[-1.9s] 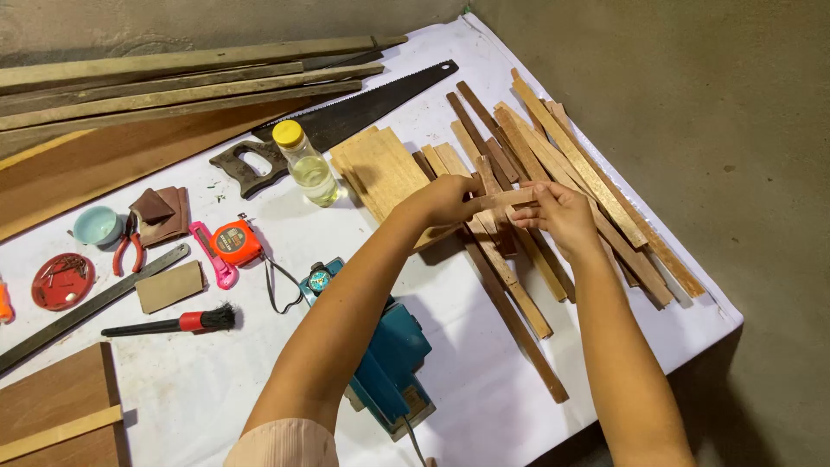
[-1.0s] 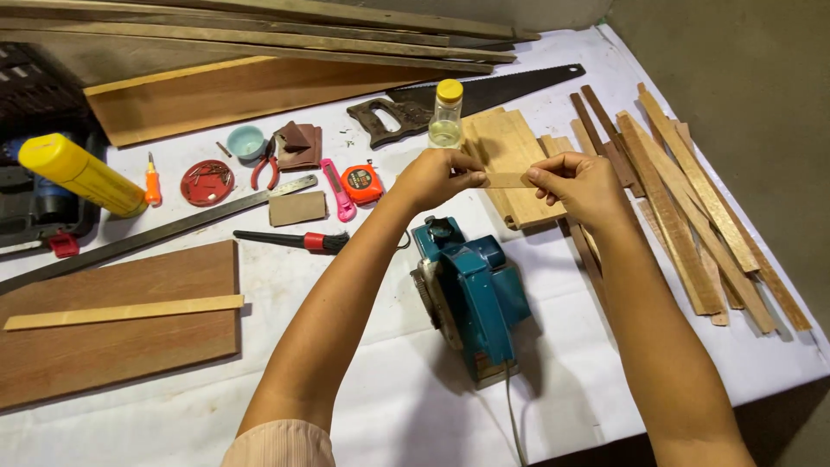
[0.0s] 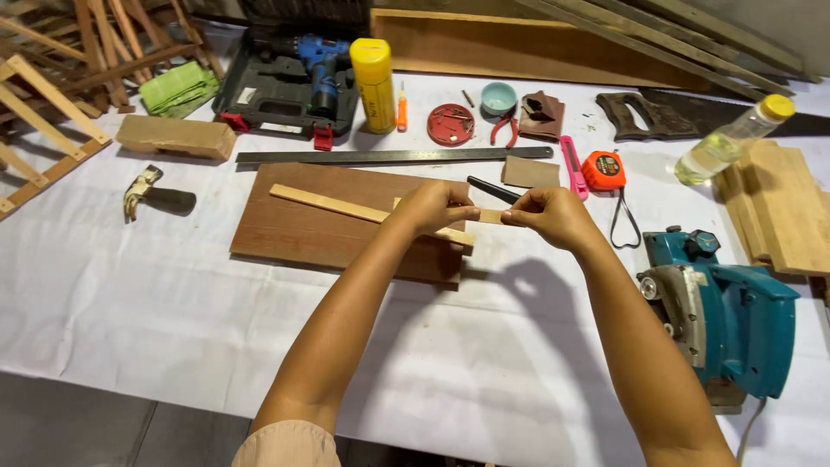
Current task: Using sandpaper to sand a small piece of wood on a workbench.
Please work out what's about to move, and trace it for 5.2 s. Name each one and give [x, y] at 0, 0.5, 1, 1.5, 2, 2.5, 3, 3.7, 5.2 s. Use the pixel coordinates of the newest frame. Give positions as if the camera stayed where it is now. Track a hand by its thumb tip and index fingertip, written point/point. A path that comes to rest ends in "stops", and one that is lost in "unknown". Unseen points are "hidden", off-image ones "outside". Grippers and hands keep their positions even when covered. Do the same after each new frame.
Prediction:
short light wood strip: [482, 215] [398, 235] [365, 231] [319, 213] [326, 206] [327, 218] stops
long light wood strip: [368, 213] [368, 213] [368, 213] [368, 213] [358, 201] [356, 187] [351, 180] [355, 174] [359, 176]
left hand: [477, 216]/[469, 214] [404, 232]/[400, 231] [367, 229]/[360, 224] [315, 219]/[316, 203] [310, 192]/[316, 183] [313, 188]/[318, 176] [305, 182]/[311, 168] [348, 191]/[354, 167] [519, 163]/[519, 157]
right hand: [505, 219]/[515, 219] [432, 231]/[436, 229] [395, 227]/[396, 223] [343, 212]/[351, 209] [349, 201]/[348, 195] [345, 182]/[345, 178] [341, 173]/[343, 169] [386, 203]/[385, 186] [541, 161]/[537, 151]

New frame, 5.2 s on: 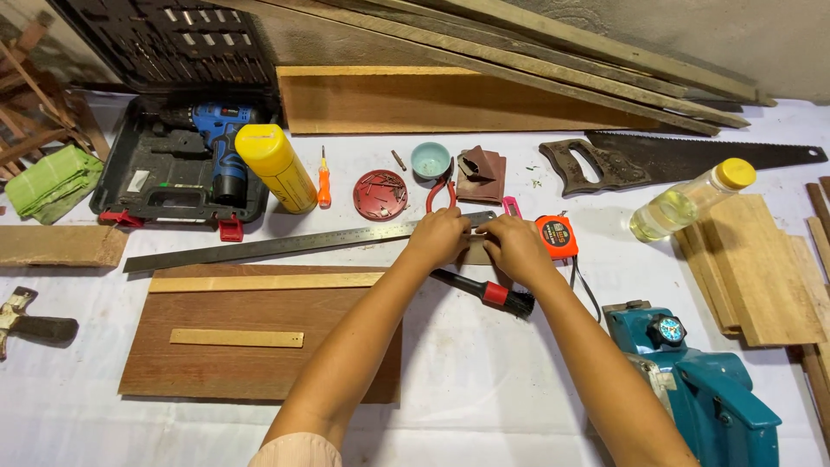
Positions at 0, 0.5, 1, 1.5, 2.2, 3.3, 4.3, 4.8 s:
short light wood strip: [237, 337] [237, 337] [237, 337] [211, 340] [205, 338] [227, 325] [252, 324] [235, 325]
folded tan sandpaper: [477, 246] [433, 264] [278, 337] [194, 350] [184, 337] [247, 342] stops
left hand: [464, 239]/[464, 232] [427, 249]/[427, 238] [263, 308]/[270, 297] [185, 361]/[191, 337] [175, 350]/[179, 329] [173, 343]/[176, 329] [240, 316]/[239, 313] [227, 348]/[227, 330]
right hand: [486, 245]/[481, 231] [429, 282]/[438, 251] [279, 361]/[258, 339] [206, 369]/[187, 356] [206, 348]/[198, 336] [268, 351]/[252, 340] [250, 350]/[236, 341] [260, 350]/[252, 340]

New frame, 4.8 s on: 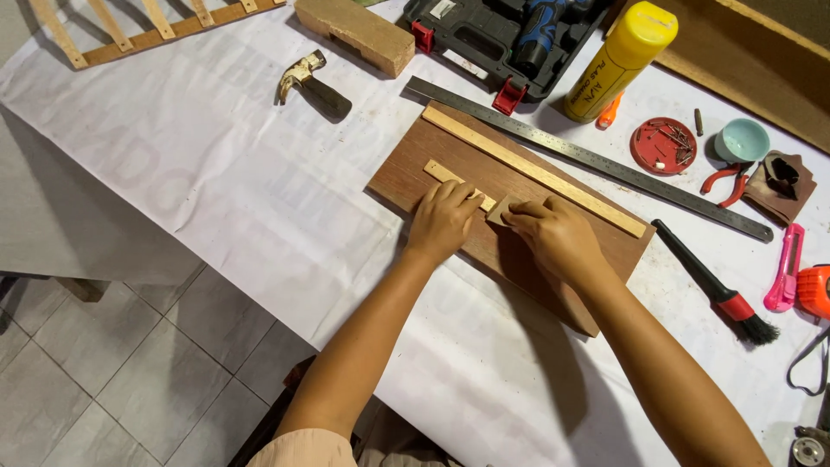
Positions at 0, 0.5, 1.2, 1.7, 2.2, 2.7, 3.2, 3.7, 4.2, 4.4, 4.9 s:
short light wood strip: [477, 196] [474, 193] [441, 171] [476, 202] [471, 198] [467, 195] [483, 205] [469, 199] [465, 196] [466, 197] [455, 190]
folded tan sandpaper: [503, 211] [521, 222] [450, 176] [433, 165] [427, 153] [487, 201] [545, 228] [506, 208] [507, 204] [503, 211] [520, 199]
left hand: [471, 210]/[480, 196] [466, 217]/[474, 194] [460, 221]/[456, 222] [456, 223]/[448, 224] [456, 219]/[450, 223] [454, 197]/[465, 185] [463, 200]/[469, 190] [467, 204]/[466, 192] [469, 209]/[468, 196] [466, 207]/[470, 201] [482, 231]/[494, 217]
right hand: [514, 230]/[507, 217] [536, 239]/[523, 224] [477, 192]/[452, 178] [455, 183]/[436, 166] [447, 170]/[427, 159] [505, 227]/[489, 209] [563, 253]/[550, 235] [518, 243]/[513, 204] [510, 233]/[509, 201] [508, 239]/[505, 207] [526, 223]/[524, 197]

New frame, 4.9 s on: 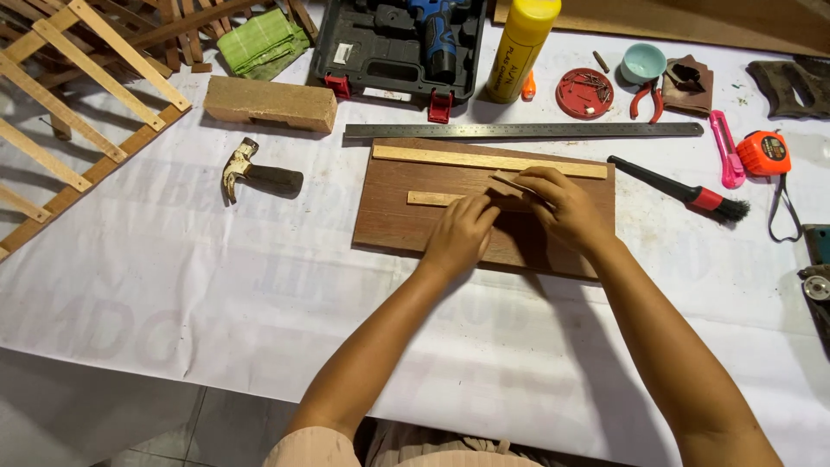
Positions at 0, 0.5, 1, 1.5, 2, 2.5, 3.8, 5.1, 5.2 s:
short light wood strip: [456, 201] [439, 191] [432, 191] [425, 190] [424, 188] [471, 216] [441, 195] [453, 200] [468, 205]
folded tan sandpaper: [512, 183] [469, 189] [440, 187] [444, 186] [445, 182] [470, 180] [467, 192] [484, 199] [506, 208]
left hand: [490, 226]/[495, 208] [507, 243]/[495, 237] [523, 242]/[509, 239] [518, 245]/[502, 239] [504, 239]/[492, 234] [458, 205]/[458, 200] [449, 201]/[442, 186] stops
right hand: [527, 201]/[515, 180] [503, 208]/[471, 195] [463, 189]/[441, 189] [467, 193]/[445, 191] [477, 194]/[448, 189] [491, 193]/[471, 188] [483, 210]/[464, 201] [503, 214]/[481, 208] [533, 219]/[502, 216]

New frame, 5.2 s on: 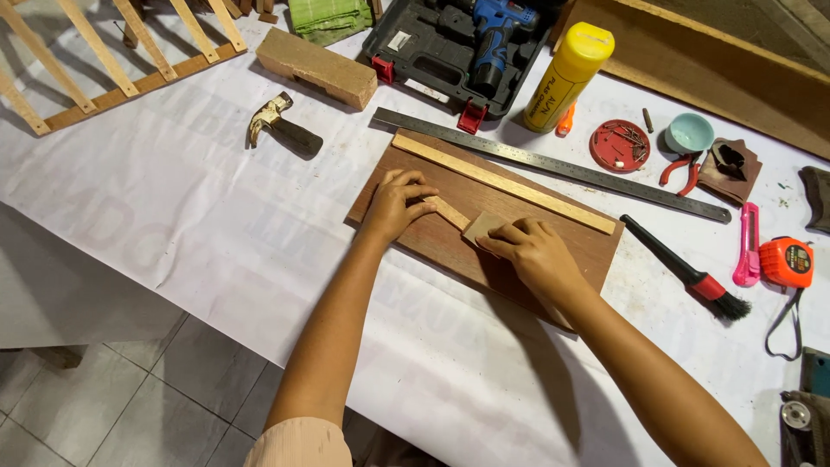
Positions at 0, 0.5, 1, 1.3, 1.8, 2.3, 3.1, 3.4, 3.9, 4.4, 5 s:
short light wood strip: [458, 219] [446, 211] [410, 184] [418, 184] [453, 216] stops
folded tan sandpaper: [485, 231] [469, 221] [424, 185] [439, 192] [444, 175] [638, 227] [711, 336] [710, 324] [741, 352] stops
black brush with red band: [693, 276] [693, 276] [693, 276] [693, 276] [693, 276] [693, 276] [693, 276] [693, 276] [690, 272] [624, 223] [493, 196]
left hand: [438, 211]/[435, 192] [410, 192]/[408, 179] [401, 182]/[404, 177] [397, 182]/[405, 176] [415, 199]/[431, 168] [628, 230]/[647, 227] [721, 331]/[723, 329] [724, 326]/[726, 325] [665, 279]/[667, 277] [559, 239]/[560, 237] [436, 204]/[441, 198]
right hand: [510, 249]/[480, 237] [492, 240]/[466, 226] [430, 200]/[415, 189] [449, 215]/[428, 196] [453, 196]/[436, 176] [673, 265]/[674, 241] [728, 370]/[766, 351] [735, 345]/[765, 346] [684, 284]/[693, 261] [621, 238]/[632, 221] [475, 201]/[486, 194]

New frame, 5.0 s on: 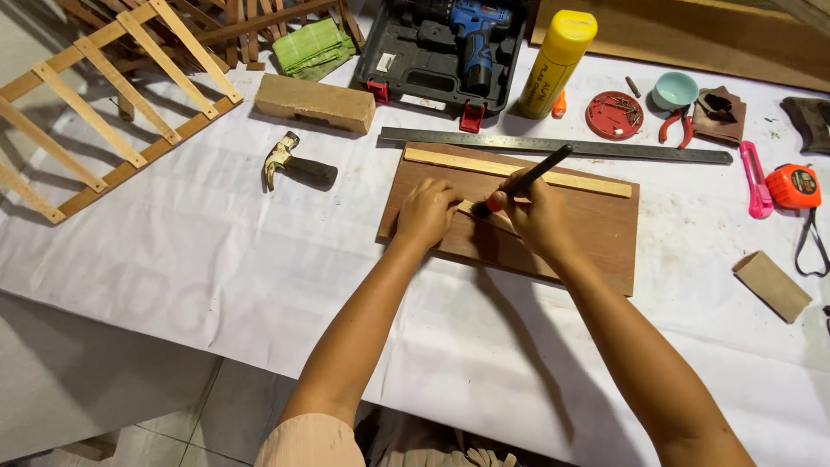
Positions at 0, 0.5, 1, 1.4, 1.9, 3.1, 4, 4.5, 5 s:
short light wood strip: [477, 213] [482, 214] [484, 212] [484, 211] [489, 209] [496, 217] stops
black brush with red band: [514, 187] [510, 189] [520, 176] [456, 163] [506, 158] [647, 207] outside outside outside
left hand: [455, 206]/[459, 199] [457, 210]/[459, 202] [438, 204]/[451, 184] [431, 203]/[439, 159] [468, 214]/[472, 197] [491, 205]/[500, 189] [687, 203]/[699, 201] [682, 174]/[689, 157] [609, 163]/[619, 140]
right hand: [497, 195]/[506, 186] [500, 199]/[509, 191] [512, 186]/[524, 179] [452, 176]/[462, 169] [505, 178]/[517, 171] [624, 217]/[638, 208] [740, 233]/[749, 219] [706, 182]/[718, 162] [630, 160]/[630, 142]

